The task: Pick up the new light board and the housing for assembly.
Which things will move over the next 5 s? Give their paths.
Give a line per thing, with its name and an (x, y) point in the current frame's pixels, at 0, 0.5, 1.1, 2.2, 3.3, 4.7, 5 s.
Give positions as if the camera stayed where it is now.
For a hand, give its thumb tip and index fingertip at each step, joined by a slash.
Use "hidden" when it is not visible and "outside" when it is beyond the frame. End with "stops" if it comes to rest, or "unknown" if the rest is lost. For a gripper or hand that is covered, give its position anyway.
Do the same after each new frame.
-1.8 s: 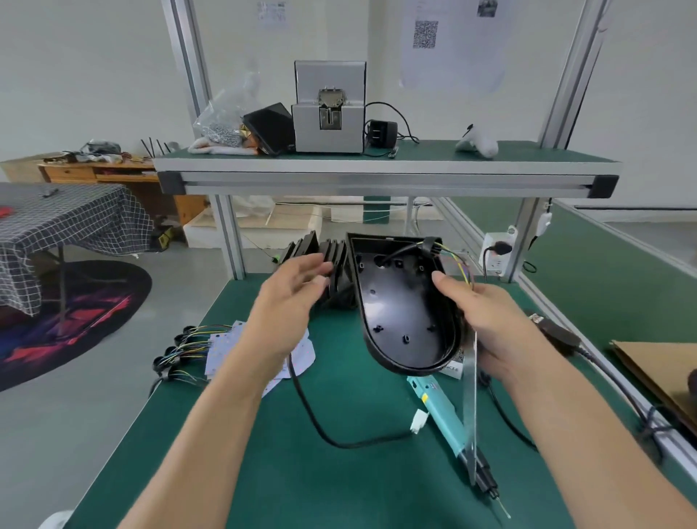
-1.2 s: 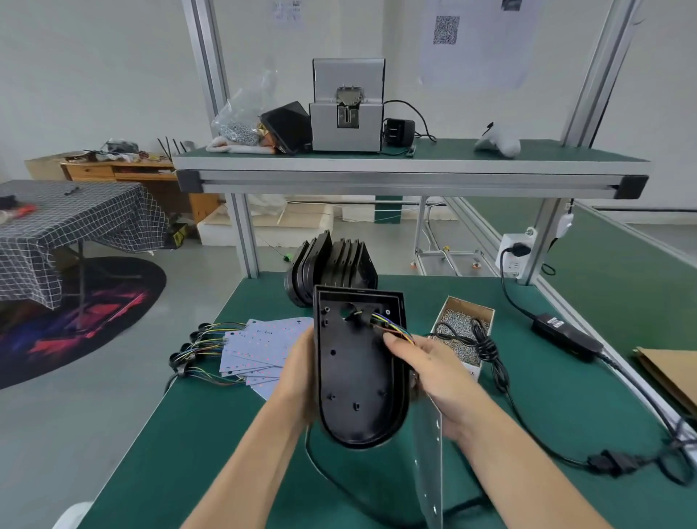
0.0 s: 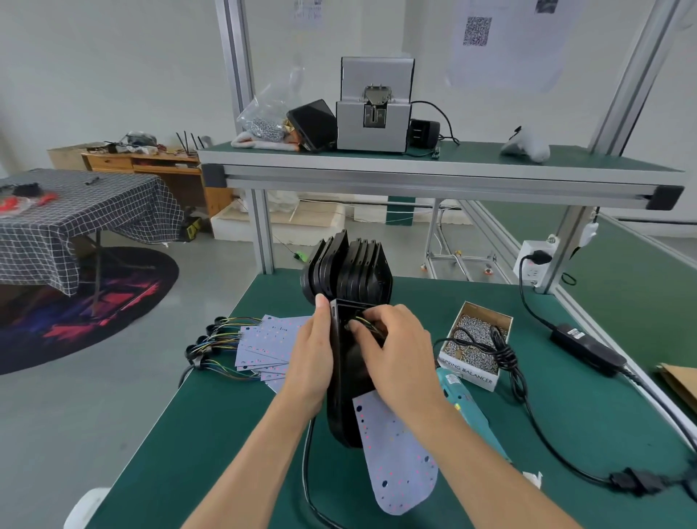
black plastic lamp housing: (348, 373) (345, 373) (351, 379) (365, 376) (383, 384) (379, 384) (386, 382)
white LED light board with cable: (394, 452) (392, 459) (399, 452) (406, 437) (425, 394) (430, 416) (436, 416)
left hand: (321, 293)/(358, 311) (325, 290)/(359, 310) (337, 294)/(360, 332) (356, 288)/(363, 329) (366, 315)/(368, 332) (369, 322)/(384, 317) (369, 331)/(368, 331)
right hand: (354, 321)/(362, 320) (352, 330)/(350, 320) (365, 338)/(366, 342) (376, 329)/(364, 325) (421, 325)/(400, 317) (381, 331)/(369, 293) (374, 336)/(369, 315)

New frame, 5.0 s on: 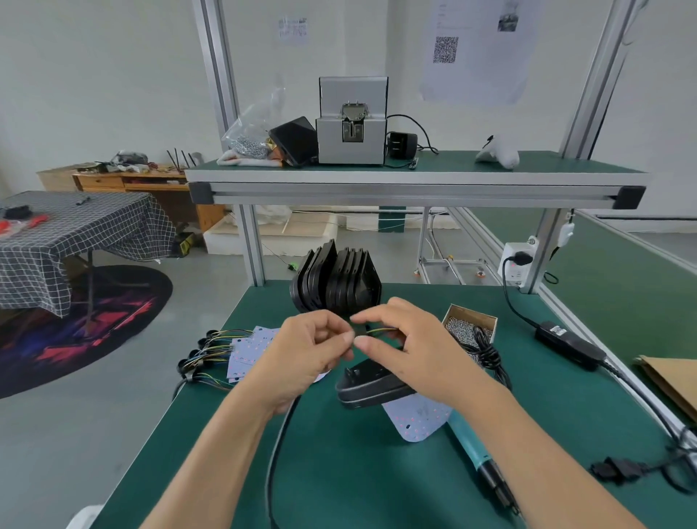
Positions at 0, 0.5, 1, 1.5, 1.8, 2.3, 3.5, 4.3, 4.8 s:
black plastic lamp housing: (368, 384) (373, 408) (359, 402) (360, 405) (351, 408) (345, 407) (332, 401) (327, 408) (347, 410)
white LED light board with cable: (416, 414) (413, 420) (407, 415) (409, 422) (397, 425) (384, 426) hidden (365, 433) (391, 420)
left hand: (352, 336)/(351, 336) (353, 313)/(354, 306) (365, 307)/(363, 299) (364, 299)/(366, 296) (359, 302)/(363, 294) (356, 306)/(361, 299) (351, 305)/(352, 301) (321, 280)/(323, 277) (289, 277)/(288, 269)
right hand: (356, 341)/(351, 321) (357, 325)/(364, 329) (375, 330)/(374, 321) (369, 317)/(359, 297) (358, 324)/(347, 310) (354, 332)/(349, 345) (357, 348)/(364, 328) (350, 418)/(341, 337) (353, 364)/(356, 333)

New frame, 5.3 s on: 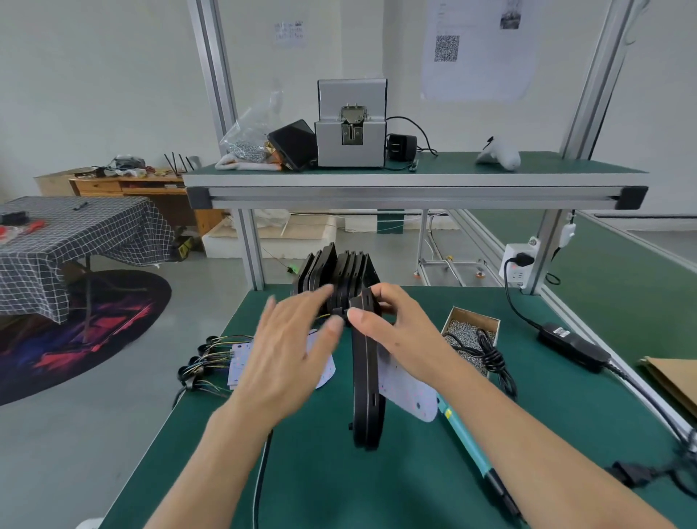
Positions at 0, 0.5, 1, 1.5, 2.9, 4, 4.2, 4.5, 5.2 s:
black plastic lamp housing: (366, 369) (339, 360) (328, 345) (328, 351) (327, 396) (331, 415) (331, 412) (333, 415) (335, 423)
white LED light board with cable: (406, 385) (388, 368) (354, 329) (347, 324) (373, 415) (364, 394) (357, 380) (359, 381) (374, 448)
left hand: (335, 318)/(331, 286) (346, 313)/(366, 313) (319, 301)/(352, 304) (313, 318)/(352, 319) (320, 358)/(348, 350) (329, 362)/(351, 351) (324, 352)/(367, 347) (328, 363)/(353, 346) (324, 350)/(358, 353)
right hand: (351, 311)/(355, 308) (339, 273)/(355, 290) (343, 362)/(362, 297) (346, 340)/(367, 305) (330, 391)/(348, 366) (332, 392)/(371, 354) (323, 388)/(369, 349) (325, 390)/(363, 361) (332, 408)/(361, 351)

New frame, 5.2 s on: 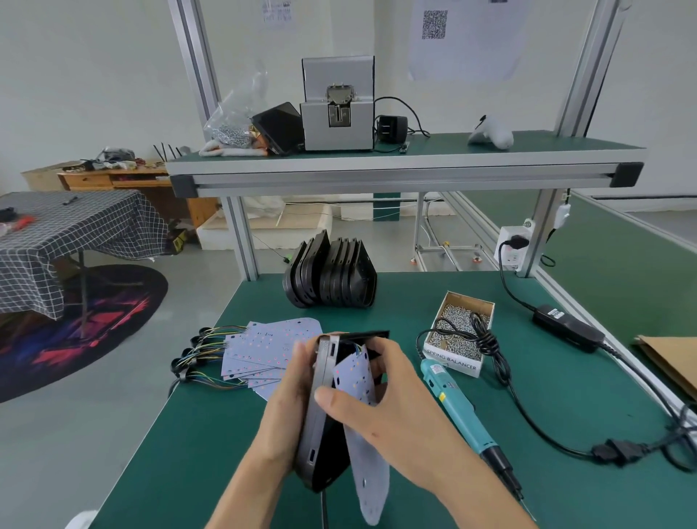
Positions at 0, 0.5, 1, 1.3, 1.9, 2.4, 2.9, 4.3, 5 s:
black plastic lamp housing: (325, 410) (339, 411) (352, 405) (357, 410) (362, 352) (333, 415) (333, 412) (335, 403) (346, 397)
white LED light board with cable: (363, 434) (375, 447) (387, 450) (406, 448) (371, 442) (388, 424) (382, 417) (364, 421) (362, 412)
left hand: (312, 337)/(349, 340) (329, 340)/(347, 354) (339, 344)/(355, 360) (339, 349)/(353, 369) (349, 364)/(375, 365) (320, 343)/(367, 352) (325, 350)/(372, 356) (331, 338)/(377, 353) (339, 341)/(387, 359)
right hand: (319, 395)/(349, 337) (361, 359)/(355, 378) (355, 362)/(346, 378) (364, 363)/(352, 380) (353, 344)/(359, 365) (377, 337)/(369, 333) (394, 336)/(377, 322) (384, 528)/(328, 364) (355, 519)/(343, 335)

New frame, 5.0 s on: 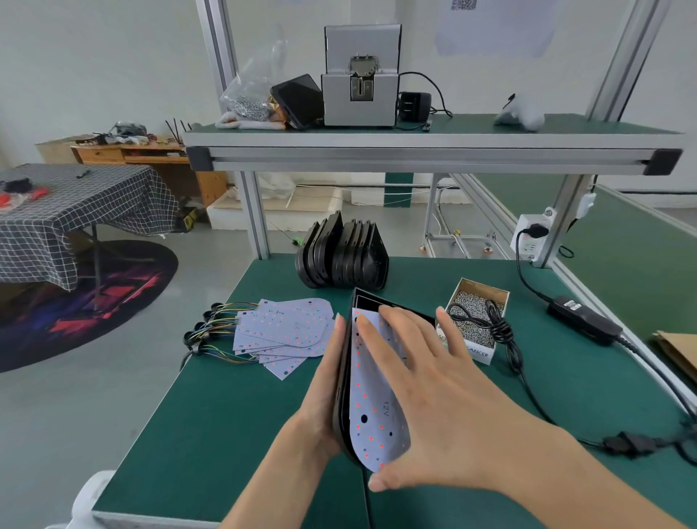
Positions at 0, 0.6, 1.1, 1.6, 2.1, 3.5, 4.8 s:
black plastic lamp housing: (359, 376) (370, 378) (377, 379) (380, 379) (379, 380) (376, 364) (395, 388)
white LED light board with cable: (378, 390) (379, 387) (378, 385) (382, 383) (380, 380) (375, 364) (396, 389)
left hand: (355, 320)/(401, 341) (351, 321)/(403, 342) (349, 322)/(406, 335) (355, 324)/(408, 341) (357, 325)/(416, 338) (334, 314)/(388, 323) (379, 321)/(370, 322)
right hand: (368, 493)/(361, 314) (367, 497)/(368, 315) (360, 485)/(352, 334) (362, 466)/(358, 328) (365, 451)/(364, 328) (413, 340)/(402, 333) (421, 313)/(439, 351)

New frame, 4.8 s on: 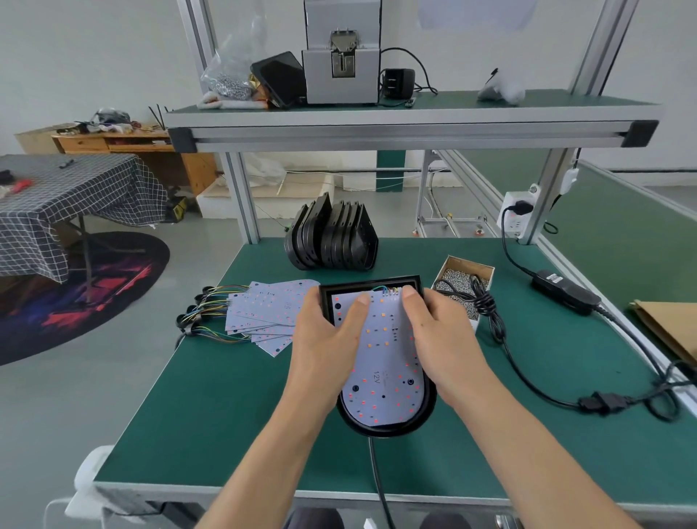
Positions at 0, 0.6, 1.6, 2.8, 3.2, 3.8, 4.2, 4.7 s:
black plastic lamp housing: (379, 356) (393, 360) (388, 343) (385, 356) (376, 343) (352, 344) (330, 383) (331, 354)
white LED light board with cable: (380, 356) (394, 361) (389, 344) (387, 357) (379, 345) (353, 346) hidden hidden
left hand: (362, 293)/(354, 294) (374, 295)/(368, 296) (365, 294)/(366, 299) (357, 297)/(365, 293) (350, 295)/(355, 296) (339, 300)/(353, 306) (333, 335)/(336, 343) (323, 309)/(342, 300)
right hand: (404, 284)/(420, 319) (407, 303)/(408, 321) unknown

